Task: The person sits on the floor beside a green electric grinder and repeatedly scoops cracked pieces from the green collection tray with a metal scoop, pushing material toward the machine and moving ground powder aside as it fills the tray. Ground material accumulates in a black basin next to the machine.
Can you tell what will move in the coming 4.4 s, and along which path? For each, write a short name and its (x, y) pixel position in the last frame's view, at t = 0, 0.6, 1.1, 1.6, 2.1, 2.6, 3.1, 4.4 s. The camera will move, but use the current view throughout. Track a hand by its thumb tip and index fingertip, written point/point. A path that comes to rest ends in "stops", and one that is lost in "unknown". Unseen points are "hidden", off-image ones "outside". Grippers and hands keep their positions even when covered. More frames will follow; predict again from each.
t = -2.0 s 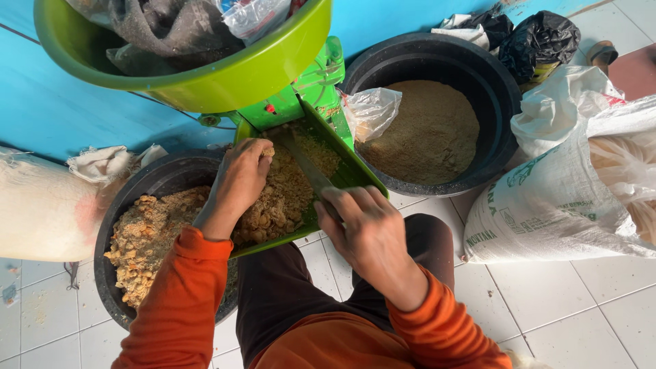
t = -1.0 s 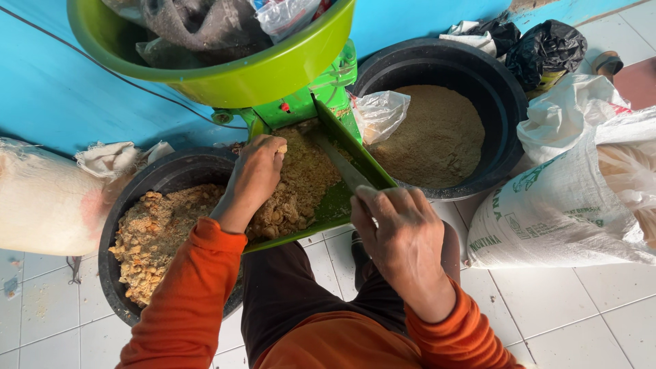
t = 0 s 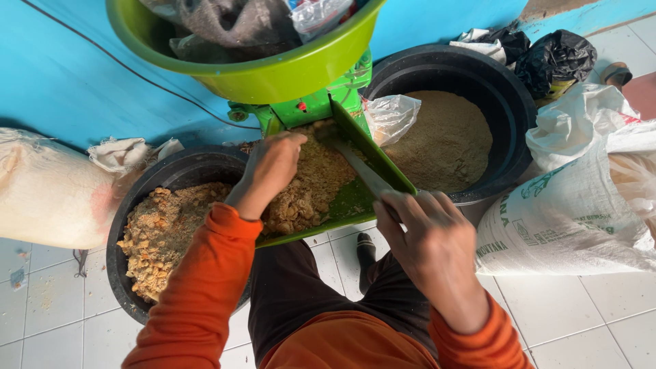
long wooden spatula: (361, 169) (341, 154) (369, 174) (336, 164) (353, 156) (378, 184) (352, 157) (340, 171)
small heap of cracked pieces and crumbs: (311, 184) (313, 182) (313, 183) (313, 182) (312, 176) (326, 169) (326, 167) (316, 171)
left hand: (293, 145)/(304, 137) (293, 158)/(299, 160) (301, 130)/(308, 124) (294, 163)/(298, 160) (284, 210)/(292, 202) (302, 147)/(304, 152) (296, 165)/(305, 163) (292, 165)/(305, 159)
right hand: (381, 207)/(389, 197) (349, 178)/(355, 172) (392, 211)/(399, 201) (348, 195)/(352, 189) (365, 183)/(369, 174) (404, 219)/(411, 210) (363, 181)/(370, 176) (363, 207)/(372, 194)

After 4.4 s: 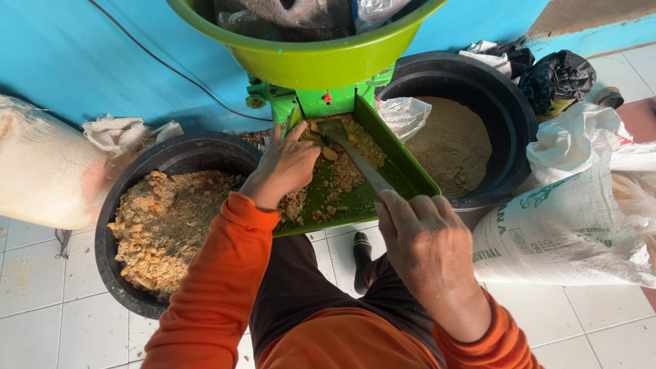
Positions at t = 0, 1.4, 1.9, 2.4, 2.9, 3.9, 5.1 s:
long wooden spatula: (363, 166) (357, 158) (360, 152) (395, 170) (368, 209) (345, 170) (387, 160)
small heap of cracked pieces and crumbs: (338, 164) (339, 160) (337, 158) (334, 162) (332, 154) (343, 149) (350, 147)
left hand: (302, 158)/(315, 153) (303, 158)/(326, 140) (305, 156)/(323, 152) (304, 188)/(311, 180) (298, 171)/(292, 181) (300, 182)/(298, 193) (331, 159)/(343, 161)
right hand: (383, 204)/(393, 191) (367, 188)/(371, 173) (370, 174)/(374, 162) (430, 212)/(434, 196) (417, 259)/(414, 236) (363, 208)/(368, 194) (418, 194)/(420, 182)

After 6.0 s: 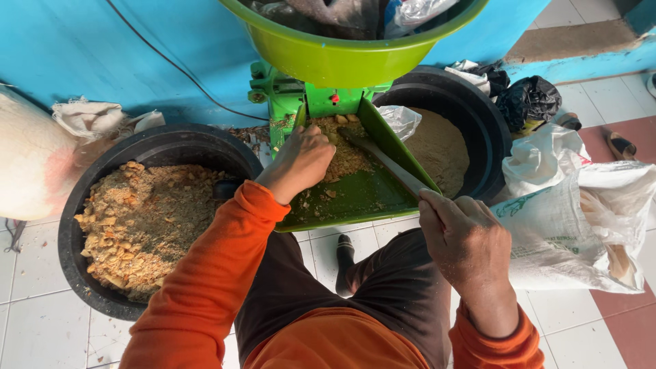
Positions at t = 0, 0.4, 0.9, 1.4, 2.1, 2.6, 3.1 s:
long wooden spatula: (395, 168) (393, 165) (398, 163) (383, 159) (401, 184) (383, 159) (381, 159)
right hand: (423, 203)/(425, 193) (426, 197)/(427, 187) (429, 188)/(429, 179) (406, 193)/(409, 180) (434, 226)/(440, 213) (405, 188)/(409, 178) (401, 189)/(405, 179)

